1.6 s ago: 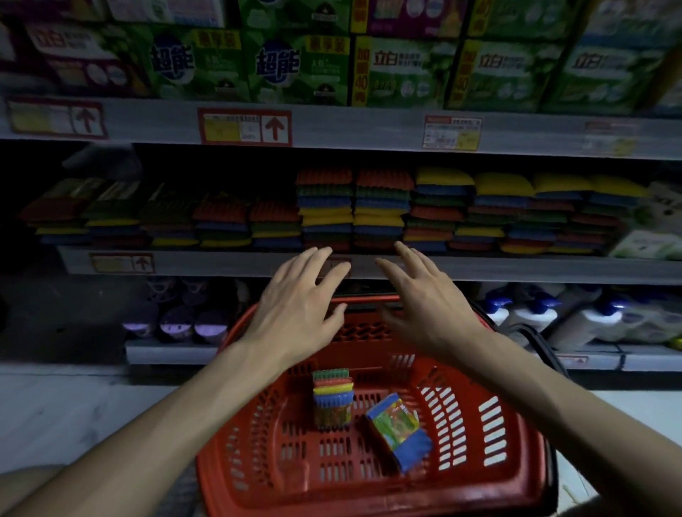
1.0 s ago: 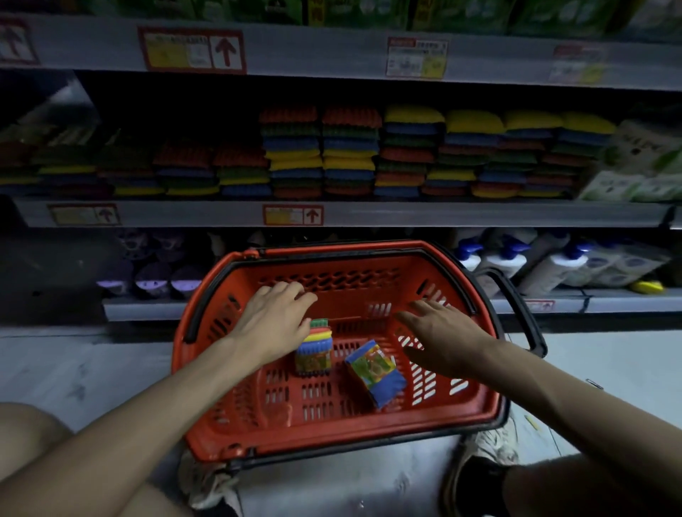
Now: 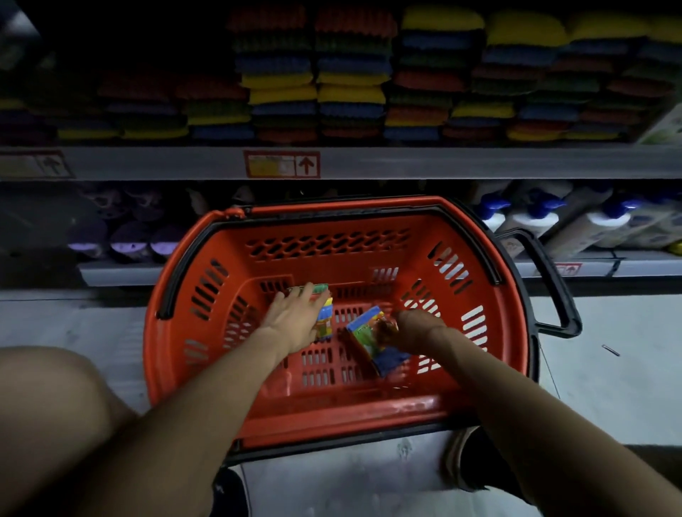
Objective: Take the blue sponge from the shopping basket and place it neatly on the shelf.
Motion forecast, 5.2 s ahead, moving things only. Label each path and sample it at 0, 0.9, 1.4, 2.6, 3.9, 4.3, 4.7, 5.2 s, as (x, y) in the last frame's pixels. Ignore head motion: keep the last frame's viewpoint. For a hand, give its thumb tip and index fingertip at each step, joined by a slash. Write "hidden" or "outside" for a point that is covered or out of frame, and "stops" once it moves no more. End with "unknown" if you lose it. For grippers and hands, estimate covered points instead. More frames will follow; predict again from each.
blue multicolor sponge pack: (321, 313) (310, 323) (326, 306) (265, 209) (131, 237) (152, 185) (129, 129) (126, 51)
blue multicolor sponge pack: (376, 341) (363, 348) (386, 309) (395, 234) (271, 282) (255, 322) (183, 321) (141, 248)
left hand: (313, 329)/(325, 286) (309, 328)/(315, 276) (326, 316)/(318, 271) (242, 184)/(250, 180) (58, 206)/(126, 195) (117, 189)/(135, 194) (105, 121)/(125, 138) (97, 58)/(116, 94)
right hand: (384, 335)/(393, 327) (365, 364)/(373, 334) (365, 306)/(388, 275) (353, 149)/(381, 167) (259, 157)/(267, 135) (210, 194)/(239, 166) (151, 194)/(152, 164) (95, 143)/(110, 49)

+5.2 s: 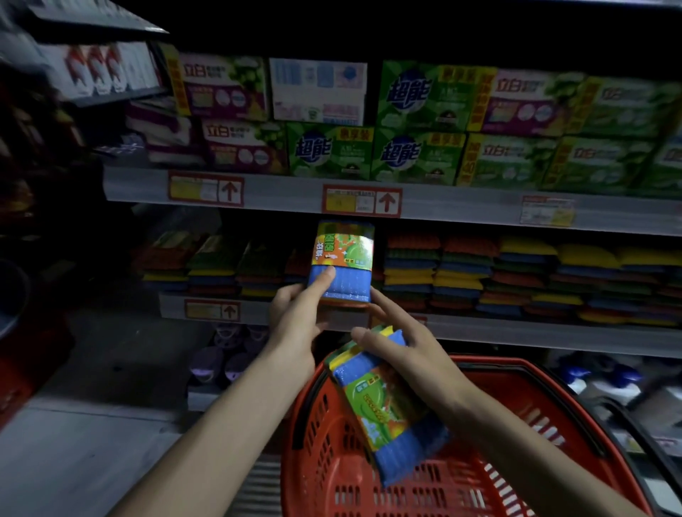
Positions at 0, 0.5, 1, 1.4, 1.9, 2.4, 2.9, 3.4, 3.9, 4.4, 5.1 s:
blue multicolor sponge pack: (342, 263) (355, 253) (357, 253) stops
blue multicolor sponge pack: (387, 405) (384, 365) (388, 360) (406, 369) (433, 376) (432, 379) (434, 378) (435, 379) (445, 363) (429, 350) (430, 344)
left hand: (332, 269)/(320, 282) (312, 275)/(327, 271) (346, 285)/(334, 282) (351, 281)/(334, 281) (351, 281)/(341, 281) (346, 281)/(340, 281) (341, 281)/(333, 275) (335, 282)/(330, 280) (389, 314)/(404, 338) (413, 363)/(414, 349) (407, 357)/(412, 348)
right hand: (354, 330)/(362, 275) (357, 298)/(363, 266) (358, 296)/(369, 261) (377, 299)/(397, 264) (407, 303)/(422, 283) (403, 307)/(414, 291) (406, 304)/(418, 290) (407, 304)/(416, 293) (437, 292)/(429, 313) (432, 298)/(412, 316) (420, 312)/(444, 305)

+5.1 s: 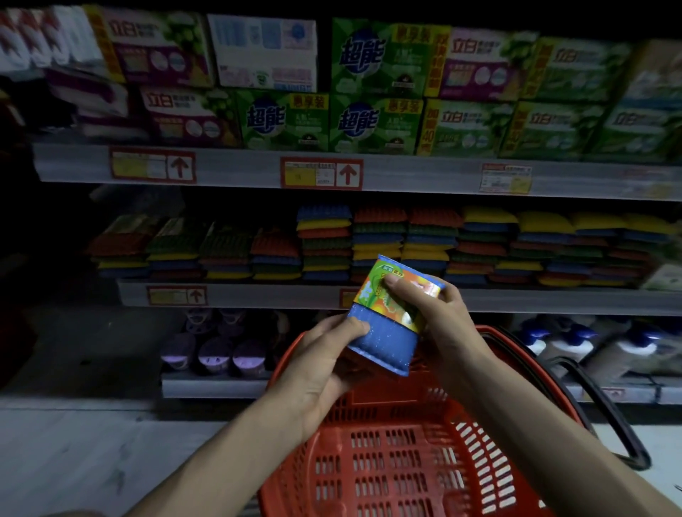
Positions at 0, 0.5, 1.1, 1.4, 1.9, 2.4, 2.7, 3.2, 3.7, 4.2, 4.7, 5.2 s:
blue multicolor sponge pack: (394, 316) (336, 304) (244, 259) (245, 239) (261, 229) (265, 230) (268, 225) stops
left hand: (371, 329)/(376, 320) (317, 324)/(316, 319) (235, 274)/(233, 279) (225, 246)/(219, 255) (234, 257)/(232, 237) (257, 255)/(250, 257) (260, 257)/(248, 258) (262, 257)/(249, 256) (263, 256)/(248, 253) (262, 253)/(244, 256) (262, 253)/(256, 258) (266, 258)/(258, 252)
right hand: (383, 284)/(409, 277) (354, 299)/(390, 274) (266, 307)/(266, 274) (261, 296)/(261, 249) (264, 274)/(281, 232) (281, 272)/(292, 240) (319, 265)/(333, 266) (319, 248)/(330, 256) (325, 254)/(332, 255) (323, 255)/(335, 257) (323, 254)/(328, 260) (325, 255)/(330, 260)

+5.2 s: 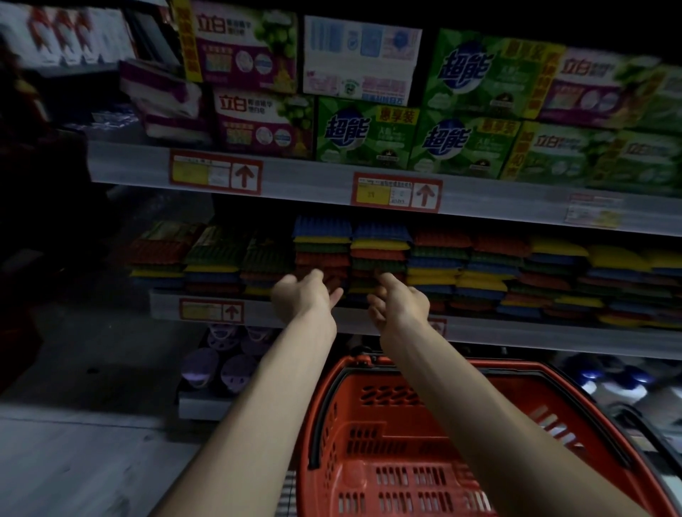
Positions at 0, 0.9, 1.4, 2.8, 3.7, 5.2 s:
left hand: (317, 277)/(309, 271) (413, 286)/(413, 290) (418, 285)/(412, 289) (520, 296)/(523, 295) (557, 313)/(560, 309) (597, 334)/(607, 337)
right hand: (378, 277)/(383, 284) (473, 295)/(469, 301) (493, 285)/(509, 292) (546, 295)/(553, 300) (599, 301)/(590, 303) outside

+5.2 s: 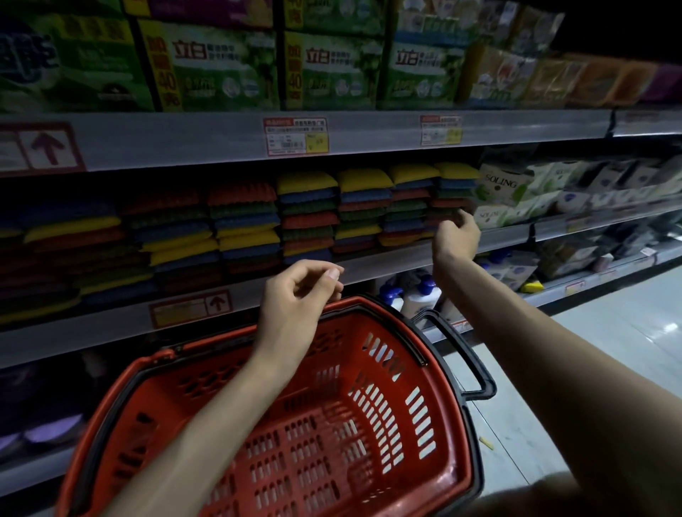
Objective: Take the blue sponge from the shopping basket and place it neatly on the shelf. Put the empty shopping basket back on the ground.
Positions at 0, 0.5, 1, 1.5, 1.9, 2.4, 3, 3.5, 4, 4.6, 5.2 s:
red plastic shopping basket: (282, 426) (282, 426) (282, 426) (282, 426) (282, 426) (282, 426) (273, 433) (264, 434) stops
left hand: (331, 269)/(341, 269) (321, 272)/(334, 275) (286, 308)/(296, 305) (235, 351)/(240, 333) (180, 426)/(165, 370) (237, 491)/(217, 410) outside/(132, 516) outside outside/(199, 484) outside/(186, 464) (242, 508)/(222, 438)
right hand: (445, 229)/(455, 213) (435, 234)/(442, 214) (415, 250)/(412, 217) (387, 297)/(372, 258) (368, 383)/(345, 340) (392, 425)/(384, 373) (372, 454)/(380, 428) (369, 462)/(375, 442) (369, 482)/(370, 444) outside/(340, 409) outside/(329, 447)

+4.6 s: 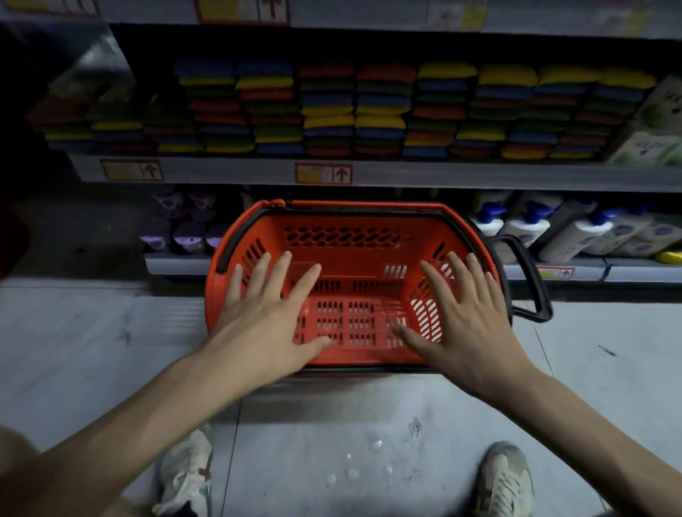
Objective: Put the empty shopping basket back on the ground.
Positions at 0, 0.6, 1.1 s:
left hand: (333, 332)/(316, 253) (340, 302)/(330, 266) (324, 315)/(311, 277)
right hand: (397, 322)/(425, 261) (381, 332)/(403, 302) (379, 312)/(409, 290)

